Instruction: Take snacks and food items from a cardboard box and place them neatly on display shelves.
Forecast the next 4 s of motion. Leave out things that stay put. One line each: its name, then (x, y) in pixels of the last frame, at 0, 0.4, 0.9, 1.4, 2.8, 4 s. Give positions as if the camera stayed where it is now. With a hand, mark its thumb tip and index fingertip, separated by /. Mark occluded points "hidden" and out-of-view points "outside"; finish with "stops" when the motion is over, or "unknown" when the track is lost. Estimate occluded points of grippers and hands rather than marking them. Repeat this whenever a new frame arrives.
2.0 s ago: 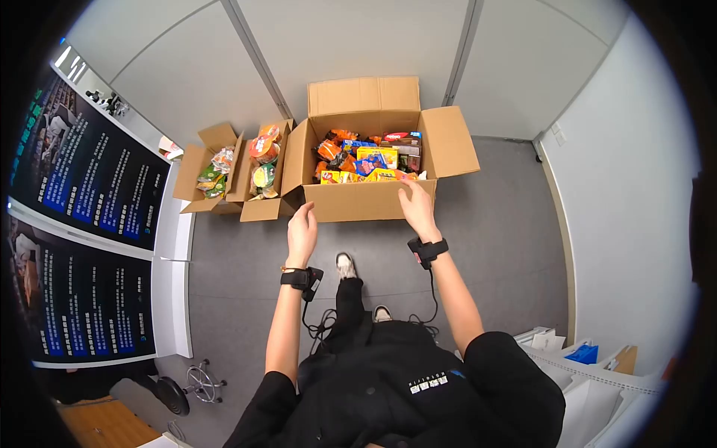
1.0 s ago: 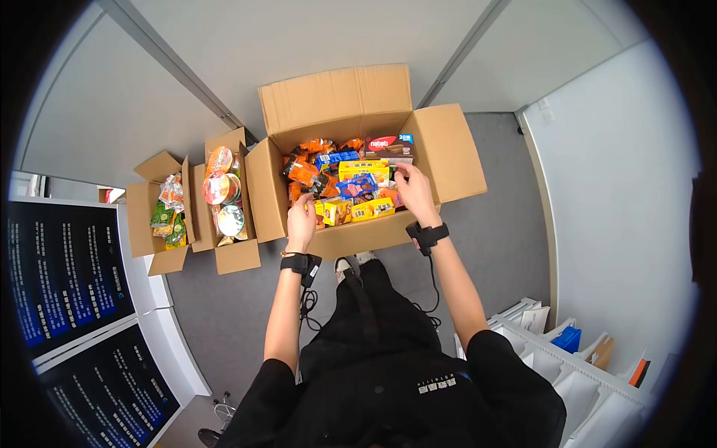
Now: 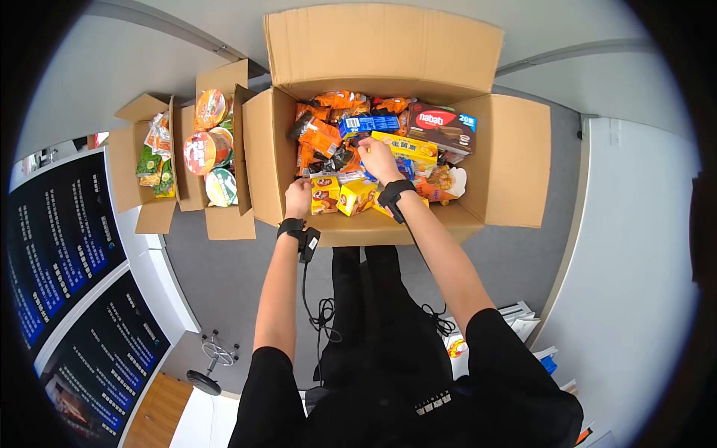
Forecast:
orange and black snack bag: (343, 160) (337, 156) (342, 167) (338, 185) (431, 274) (449, 382)
left hand: (306, 182)/(308, 181) (318, 165)/(318, 161) (323, 172)/(327, 176) (322, 187)/(319, 196) (447, 288)/(448, 262) (457, 394)/(453, 383)
right hand: (361, 145)/(363, 144) (352, 147)/(350, 144) (346, 155)/(353, 157) (347, 197)/(346, 195) (441, 294)/(449, 276) (446, 392)/(441, 386)

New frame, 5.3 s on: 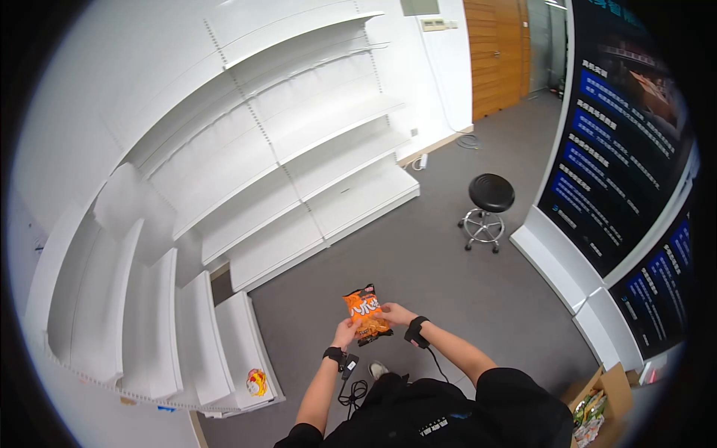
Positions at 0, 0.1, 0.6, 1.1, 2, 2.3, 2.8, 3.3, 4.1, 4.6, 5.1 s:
orange and black snack bag: (366, 314) (372, 300) (359, 227) (325, 194) (294, 142) (286, 138) stops
left hand: (359, 319)/(361, 320) (365, 304)/(366, 305) (349, 227)/(351, 231) (314, 194)/(317, 197) (288, 140)/(289, 144) (281, 137)/(281, 140) (281, 136)/(280, 139) (275, 143)/(275, 145) (270, 151)/(269, 153) (275, 180)/(275, 184) (272, 238)/(276, 241)
right hand: (375, 314)/(379, 309) (380, 300)/(385, 296) (361, 224)/(368, 224) (325, 190)/(332, 189) (297, 135)/(301, 137) (288, 131)/(293, 133) (287, 129)/(292, 131) (278, 134)/(286, 136) (286, 139)/(291, 142) (286, 163)/(289, 166) (285, 208)/(288, 210)

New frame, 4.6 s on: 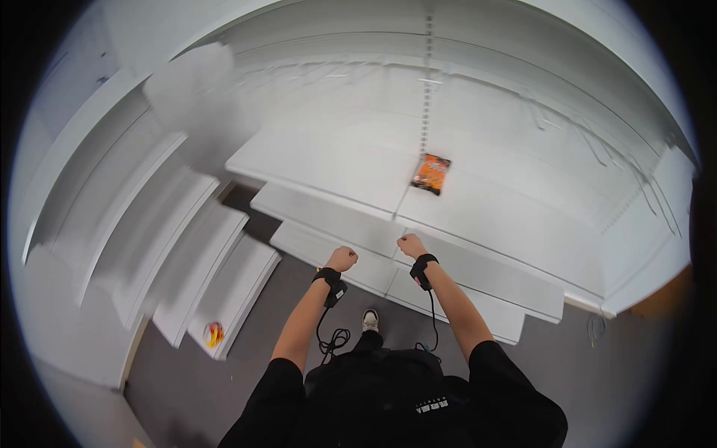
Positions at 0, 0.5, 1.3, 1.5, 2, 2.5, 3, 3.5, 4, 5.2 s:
left hand: (355, 256)/(353, 256) (269, 344)/(273, 347) outside outside outside outside outside outside outside outside
right hand: (397, 241)/(399, 243) (333, 301)/(337, 303) (246, 436)/(250, 434) outside outside outside outside outside outside outside

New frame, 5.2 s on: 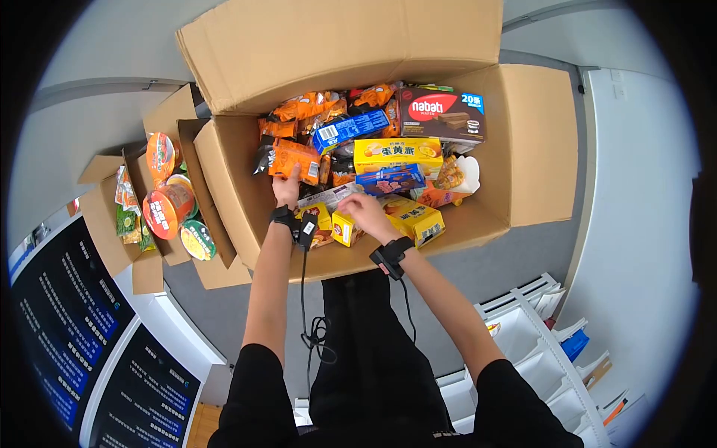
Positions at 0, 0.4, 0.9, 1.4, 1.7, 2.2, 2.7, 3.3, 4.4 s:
orange and black snack bag: (291, 160) (309, 194) (325, 243) (325, 337) (342, 356) (426, 398) (415, 423) (384, 439) outside
left hand: (298, 165)/(294, 166) (319, 208)/(323, 214) (302, 265)/(316, 259) (317, 356)/(325, 339) (337, 379)/(330, 353) (426, 401)/(425, 386) (421, 436)/(418, 425) outside/(390, 444) outside
right hand: (347, 207)/(342, 206) (315, 229)/(320, 193) (342, 265)/(338, 238) (348, 369)/(347, 356) (351, 388)/(359, 373) (439, 434)/(424, 427) (416, 439)/(407, 432) outside/(375, 447) outside

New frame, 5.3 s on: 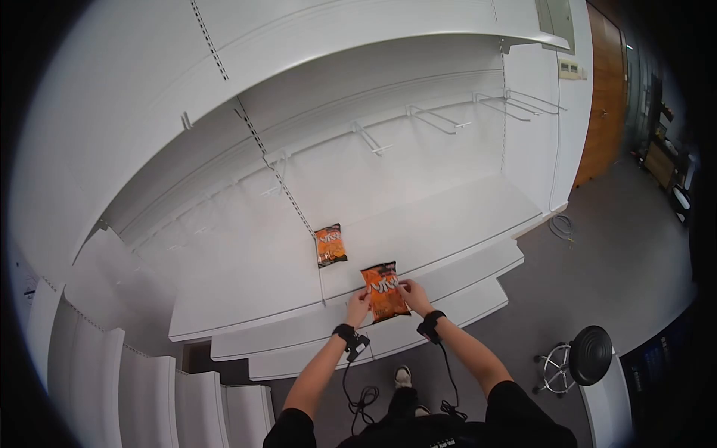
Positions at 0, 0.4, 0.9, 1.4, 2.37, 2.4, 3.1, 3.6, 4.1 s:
orange and black snack bag: (384, 291) (371, 253) (359, 242) (361, 240) (361, 240) (361, 240) (361, 240) (361, 240) hidden
left hand: (369, 294)/(369, 293) (357, 255)/(357, 256) (343, 242)/(340, 239) (333, 247)/(333, 247) (347, 381)/(348, 379) (345, 385)/(346, 383) outside unknown
right hand: (399, 287)/(401, 284) (378, 245)/(382, 242) (365, 235)/(373, 233) (366, 240)/(372, 240) (380, 349)/(381, 349) (379, 352)/(380, 352) outside outside unknown

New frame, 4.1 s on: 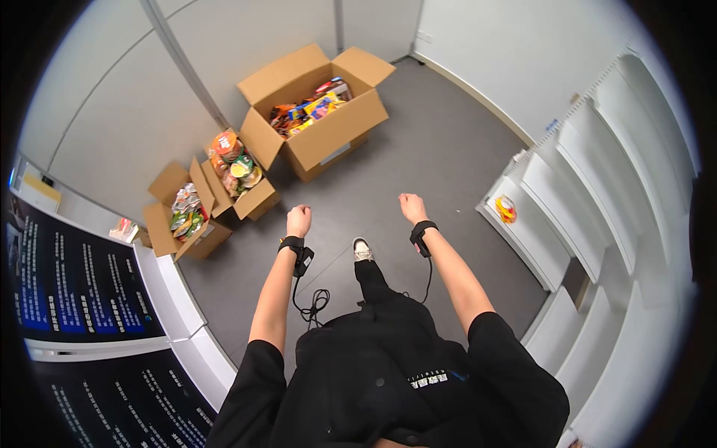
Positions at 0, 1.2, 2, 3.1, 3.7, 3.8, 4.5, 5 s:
orange and black snack bag: hidden (297, 125) (297, 125) (295, 123) (279, 114) (273, 106) (303, 110) (349, 140)
left hand: (307, 209)/(309, 209) (263, 121)/(266, 125) (274, 116)/(277, 119) (288, 124)/(285, 129) (273, 112)/(275, 122) (270, 97)/(272, 106) (301, 100)/(300, 106) (349, 128)/(346, 132)
right hand: (403, 195)/(402, 201) (306, 110)/(310, 114) (290, 101)/(293, 105) (299, 124)/(301, 127) (280, 104)/(284, 107) (276, 101)/(282, 104) (308, 98)/(312, 108) (357, 133)/(357, 141)

